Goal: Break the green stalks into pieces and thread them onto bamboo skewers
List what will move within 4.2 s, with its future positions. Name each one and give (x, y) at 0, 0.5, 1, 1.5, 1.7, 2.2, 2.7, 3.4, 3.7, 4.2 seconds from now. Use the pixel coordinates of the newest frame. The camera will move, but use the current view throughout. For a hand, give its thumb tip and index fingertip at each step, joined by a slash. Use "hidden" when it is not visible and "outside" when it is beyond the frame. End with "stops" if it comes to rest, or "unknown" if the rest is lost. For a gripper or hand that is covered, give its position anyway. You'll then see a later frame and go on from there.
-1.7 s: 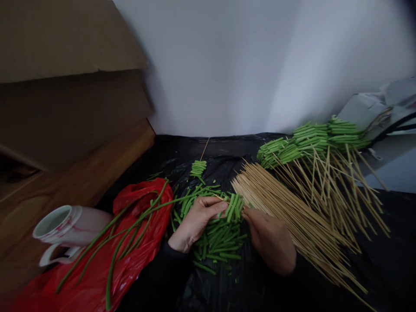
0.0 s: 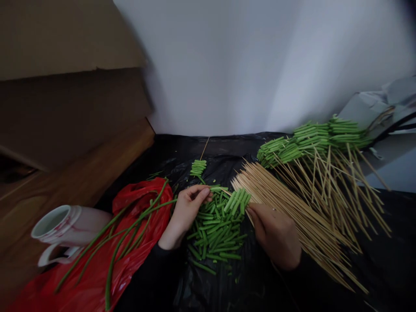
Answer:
short green stalk piece: (212, 188) (209, 195) (210, 189) (216, 191) (215, 193) (214, 193) (211, 198) (210, 204) (211, 206) (213, 207)
left hand: (211, 190)/(212, 190) (208, 190)/(207, 186) (212, 190)/(216, 186) (216, 193)/(217, 189) (215, 192)/(217, 190) (216, 194)/(215, 188) (215, 193)/(214, 189) (217, 196)/(215, 192) stops
right hand: (251, 211)/(245, 210) (248, 212)/(244, 212) (247, 212)/(244, 216) (247, 212)/(245, 218) (248, 213)/(244, 217) (248, 214)/(244, 214) (247, 214)/(245, 218) (248, 216)/(243, 222) (247, 216)/(245, 225) (247, 216)/(246, 224)

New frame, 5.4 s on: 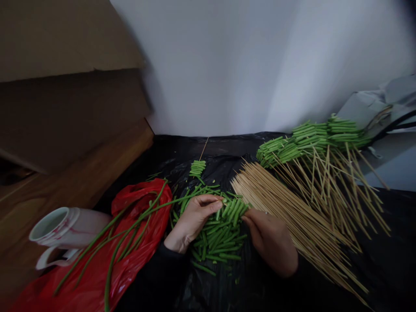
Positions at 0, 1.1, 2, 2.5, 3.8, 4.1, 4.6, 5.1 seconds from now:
bamboo skewer with green stalk pieces: (235, 210) (243, 198) (237, 200) (233, 202) (232, 205) (235, 202) stops
short green stalk piece: hidden hidden (204, 184) (210, 194) (212, 193) (212, 195) (214, 198) (216, 199)
left hand: (225, 203)/(221, 201) (201, 190)/(201, 189) (205, 188)/(205, 180) (212, 191)/(214, 187) (214, 194)/(214, 191) (216, 196)/(215, 192) (218, 197)/(219, 194) (220, 198)/(220, 196)
right hand: (246, 218)/(247, 229) (252, 208)/(250, 211) (252, 211)/(245, 203) (253, 213)/(244, 207) (253, 216)/(243, 211) (252, 215)/(244, 214) (253, 214)/(247, 219) (252, 215)/(248, 222)

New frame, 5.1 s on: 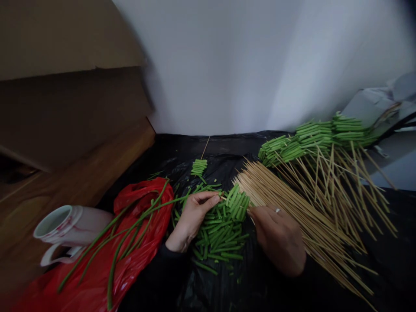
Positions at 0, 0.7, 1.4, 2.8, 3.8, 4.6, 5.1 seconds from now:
bamboo skewer with green stalk pieces: (237, 202) (235, 207) (234, 207) (234, 204) (205, 172) (189, 172) (184, 171)
short green stalk piece: (218, 198) (222, 210) (222, 209) (222, 196) hidden hidden hidden
left hand: (221, 197)/(222, 195) (225, 201)/(225, 200) (224, 200)/(223, 198) (205, 184)/(219, 188) (194, 182)/(197, 183) (202, 189)/(206, 185) (194, 183)/(197, 181)
right hand: (254, 214)/(250, 222) (249, 215)/(249, 226) (248, 215)/(247, 222) (253, 216)/(244, 213) (248, 171)/(246, 175) (196, 160)/(195, 155) (229, 166)/(229, 169)

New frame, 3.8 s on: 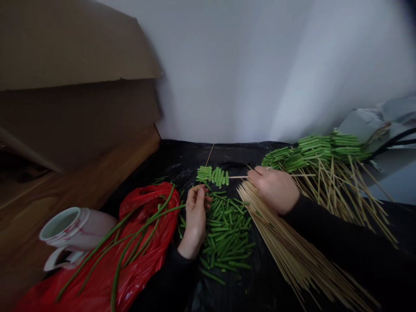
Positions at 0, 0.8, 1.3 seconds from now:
bamboo skewer with green stalk pieces: (221, 178) (196, 177) (194, 176)
left hand: (204, 188)/(205, 188) (212, 195)/(215, 191) (204, 188)/(206, 186)
right hand: (256, 179)/(254, 183) (202, 166)/(201, 161) (236, 173)/(236, 176)

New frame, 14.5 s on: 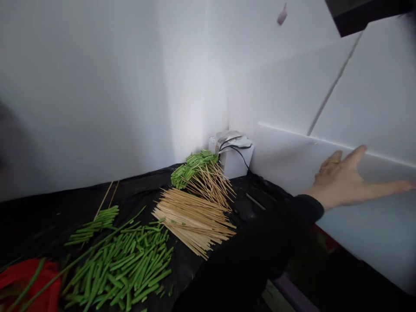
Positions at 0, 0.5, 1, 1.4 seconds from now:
bunch of long green stalks: hidden hidden (284, 200) (218, 198)
left hand: (378, 174)/(349, 157) (386, 163)/(387, 157) (301, 177)/(312, 193) (207, 167)/(209, 171)

